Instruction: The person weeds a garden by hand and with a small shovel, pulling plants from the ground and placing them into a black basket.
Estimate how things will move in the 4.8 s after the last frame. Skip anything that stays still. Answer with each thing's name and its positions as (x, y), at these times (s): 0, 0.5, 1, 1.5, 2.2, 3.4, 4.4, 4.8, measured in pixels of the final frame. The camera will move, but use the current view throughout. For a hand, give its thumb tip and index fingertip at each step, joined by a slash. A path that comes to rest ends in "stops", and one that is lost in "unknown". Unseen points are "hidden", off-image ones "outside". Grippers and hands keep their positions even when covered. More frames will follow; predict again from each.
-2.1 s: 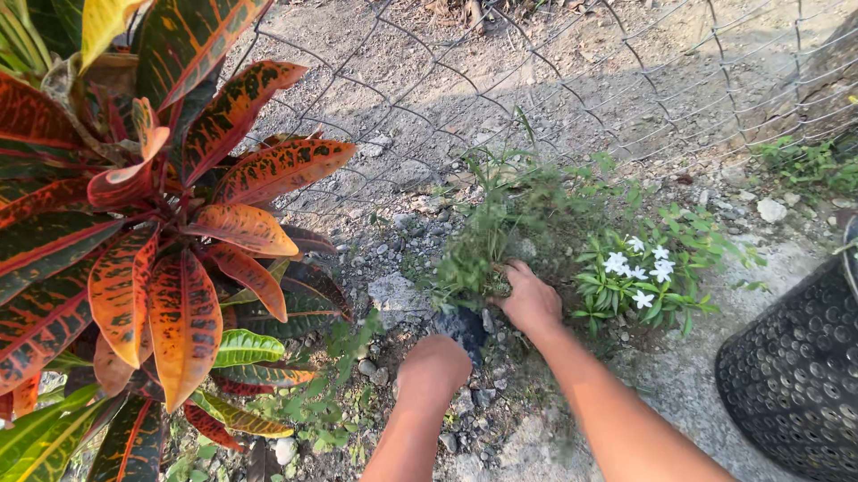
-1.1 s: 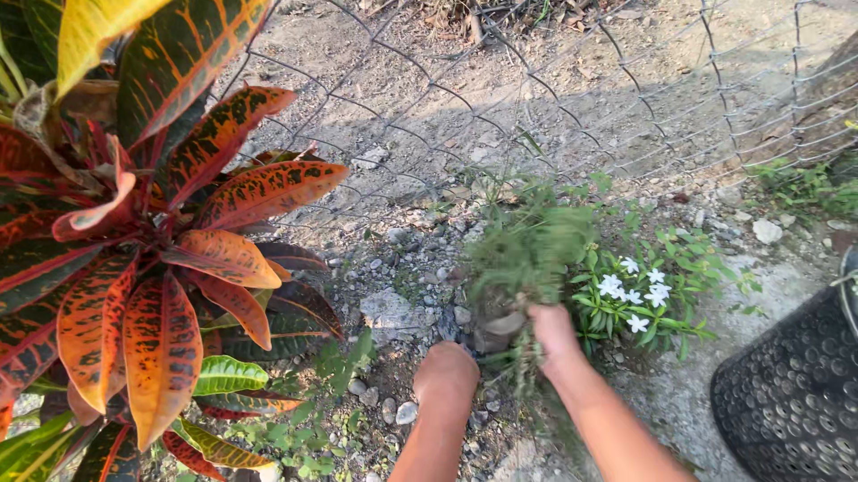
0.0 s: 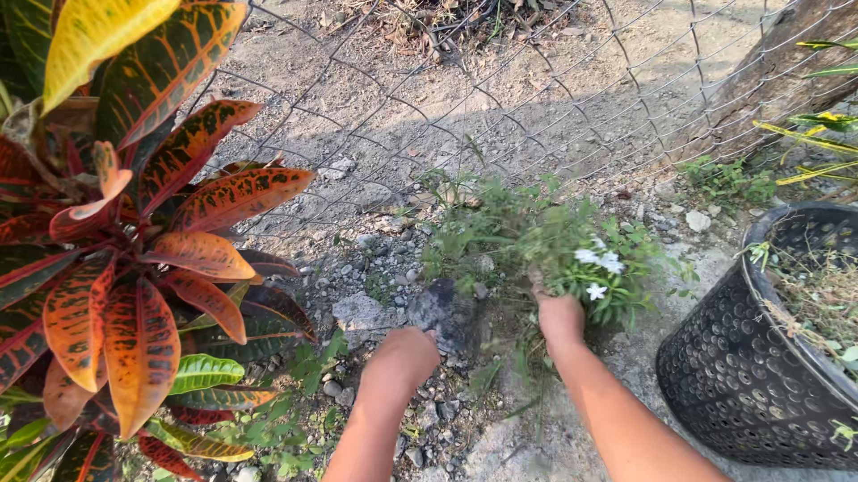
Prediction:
small hand shovel with wooden handle: (437, 319) (461, 330) (468, 324) (460, 320) (427, 333) (407, 338) (383, 349) (390, 345)
bunch of green weeds with a dry leaf: (539, 268) (515, 264) (486, 259) (476, 257) (557, 267) (503, 257) (436, 296) (464, 245)
left hand: (429, 335)/(420, 349) (461, 354)/(459, 379) (461, 335)/(460, 342) (466, 325)/(460, 343) (431, 344)/(424, 356) (402, 357)/(394, 374) (376, 372)/(366, 383) (387, 365)/(376, 378)
right hand: (534, 286)/(544, 302) (508, 296)/(539, 285) (497, 309)/(499, 263) (485, 300)/(494, 274) (533, 282)/(542, 288) (487, 270)/(493, 272) (462, 351)/(454, 314) (462, 253)/(462, 243)

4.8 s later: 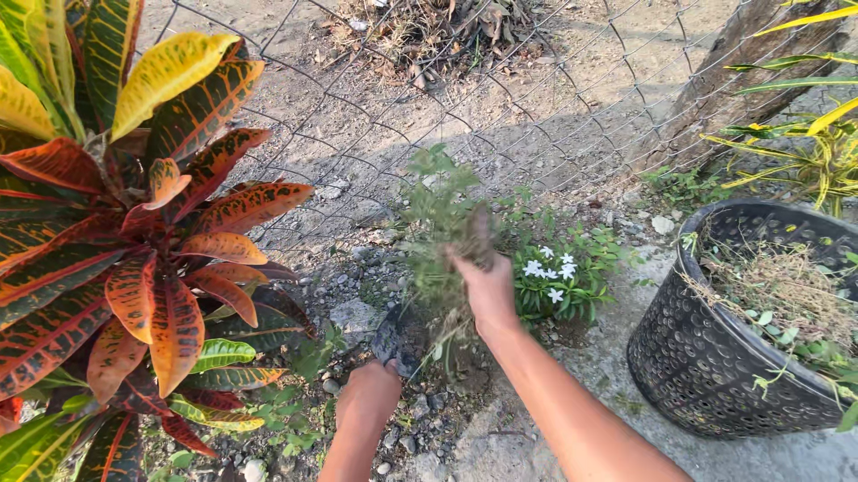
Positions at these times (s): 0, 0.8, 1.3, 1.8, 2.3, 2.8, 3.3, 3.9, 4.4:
small hand shovel with wooden handle: (391, 343) (355, 357) (406, 357) (467, 356) (437, 354) (411, 345) (429, 326) (432, 315) (426, 316)
bunch of green weeds with a dry leaf: (453, 248) (400, 355) (448, 323) (552, 339) (547, 338) (511, 302) (453, 262) (409, 273) (422, 270)
left hand: (390, 360)/(380, 374) (342, 390)/(337, 391) (405, 366)/(394, 403) (461, 367)/(447, 382) (430, 368)/(418, 384) (405, 358)/(405, 393) (432, 335)/(434, 340) (443, 318)/(441, 333) (435, 319)/(434, 339)
right hand: (452, 255)/(452, 247) (402, 408)/(419, 376) (503, 356)/(491, 331) (588, 340)/(584, 329) (577, 349)/(575, 349) (502, 320)/(506, 318) (459, 281)/(470, 268) (436, 285)/(430, 264) (435, 295)/(445, 287)

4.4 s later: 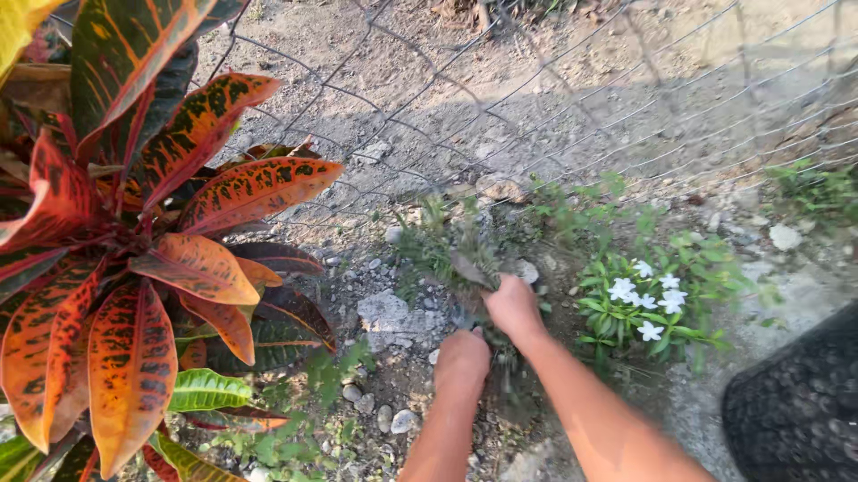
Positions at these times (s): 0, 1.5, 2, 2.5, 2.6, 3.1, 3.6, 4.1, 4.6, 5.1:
small hand shovel with wooden handle: (466, 320) (460, 368) (520, 367) (600, 399) (597, 376) (617, 359) (617, 360) (581, 382) (465, 346) (521, 302)
bunch of green weeds with a dry leaf: (466, 261) (515, 349) (594, 344) (547, 338) (596, 310) (614, 282) (599, 285) (578, 316) (477, 285) (618, 240)
left hand: (477, 327)/(472, 348) (454, 392)/(436, 401) (511, 394)/(493, 400) (600, 403)/(591, 431) (606, 395)/(603, 432) (618, 394)/(622, 412) (625, 390)/(626, 409) (579, 403)/(573, 418) (465, 361)/(452, 388) (518, 318)/(513, 349)
right hand: (479, 294)/(492, 285) (561, 403)/(565, 371) (638, 390)/(648, 363) (606, 359)/(614, 332) (639, 349)/(655, 322) (627, 317)/(662, 296) (617, 303)/(634, 313) (594, 345)/(614, 363) (499, 314)/(530, 300) (612, 267)/(613, 276)

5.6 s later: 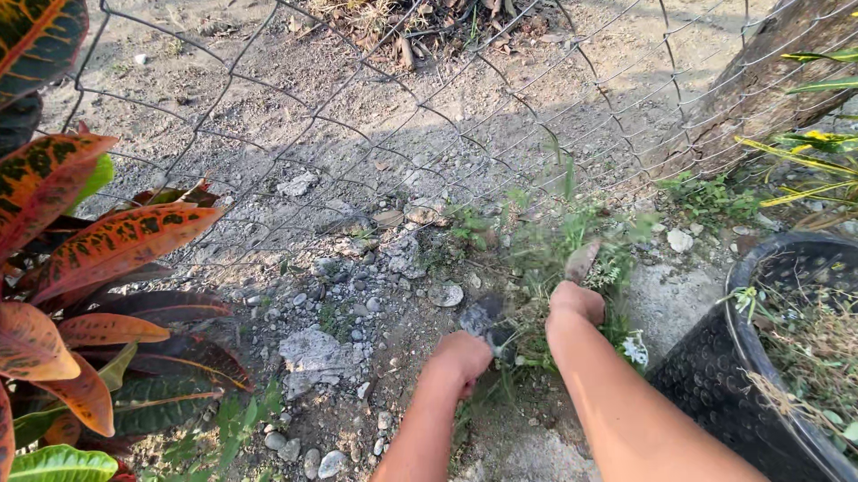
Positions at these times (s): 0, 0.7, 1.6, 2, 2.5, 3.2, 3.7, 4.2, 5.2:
small hand shovel with wooden handle: (483, 325) (494, 312) (476, 324) (461, 324) (430, 276) (604, 212) outside hidden outside
bunch of green weeds with a dry leaf: (563, 268) (519, 275) (567, 288) (504, 272) (513, 246) (668, 149) outside hidden outside
left hand: (478, 353)/(477, 371) (506, 335)/(501, 340) (479, 334)/(473, 343) (467, 351)/(464, 361) (430, 307)/(423, 329) (676, 256)/(634, 280) outside unknown
right hand: (566, 289)/(572, 298) (513, 293)/(526, 279) (564, 286)/(560, 288) (498, 278)/(510, 283) (504, 269)/(513, 270) (679, 216)/(688, 228) outside unknown

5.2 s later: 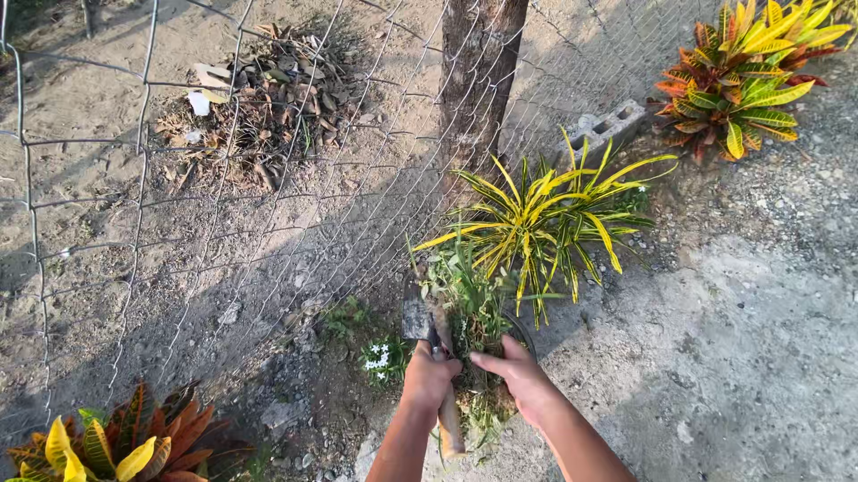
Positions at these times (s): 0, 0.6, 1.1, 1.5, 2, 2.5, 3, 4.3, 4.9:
small hand shovel with wooden handle: (428, 335) (424, 321) (443, 340) (453, 344) (451, 348) (438, 351) (457, 361) (477, 357) (494, 356)
black perforated basket: (483, 364) (483, 364) (483, 364) (483, 364) (483, 364) (483, 364) (483, 364) (538, 364) (553, 374)
bunch of green weeds with a dry leaf: (469, 305) (533, 293) (486, 337) (488, 336) (492, 346) (486, 341) (498, 341) (539, 346) (539, 346)
left hand: (458, 365)/(445, 350) (452, 353)/(433, 344) (474, 375)/(451, 359) (476, 393)/(458, 375) (452, 371)/(444, 360) (445, 376)/(437, 372) (466, 382)/(459, 378) (486, 380)/(483, 379) (499, 371)/(489, 373)
right hand: (479, 356)/(495, 341) (525, 333)/(535, 319) (499, 351)/(503, 331) (497, 350)/(491, 346) (496, 372)/(506, 351) (465, 381)/(465, 345) (471, 410)/(468, 376) (581, 381)/(593, 347) (556, 369)/(571, 343)

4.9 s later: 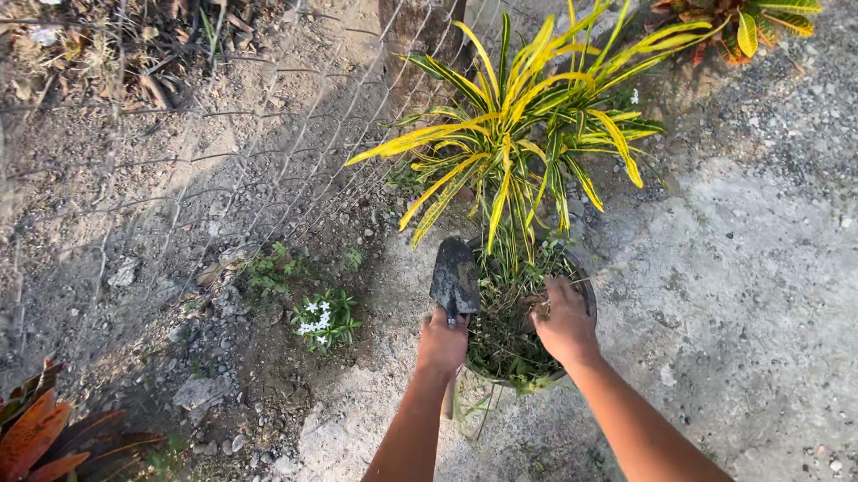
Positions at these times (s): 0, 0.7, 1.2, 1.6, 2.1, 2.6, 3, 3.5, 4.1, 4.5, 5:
small hand shovel with wooden handle: (453, 297) (330, 288) (277, 273) (301, 291) (304, 295) (305, 303) (299, 300) (317, 292) (322, 295) (294, 298) (303, 295)
black perforated basket: (523, 311) (521, 286) stops
left hand: (458, 317)/(446, 318) (326, 305)/(328, 318) (268, 287)/(269, 294) (292, 306)/(292, 313) (301, 313)/(298, 322) (308, 317)/(311, 324) (292, 313)/(295, 317) (310, 307)/(308, 320) (320, 314)/(325, 318) (300, 312)/(303, 326) (316, 314)/(315, 323)
right hand: (531, 311)/(551, 277) (374, 292)/(375, 255) (339, 285)/(346, 256) (365, 278)/(364, 261) (349, 282)/(340, 264) (335, 284)/(339, 282) (348, 280)/(346, 283) (364, 266)/(371, 250) (351, 255)/(350, 252) (318, 270)/(317, 249) (308, 266)/(313, 262)

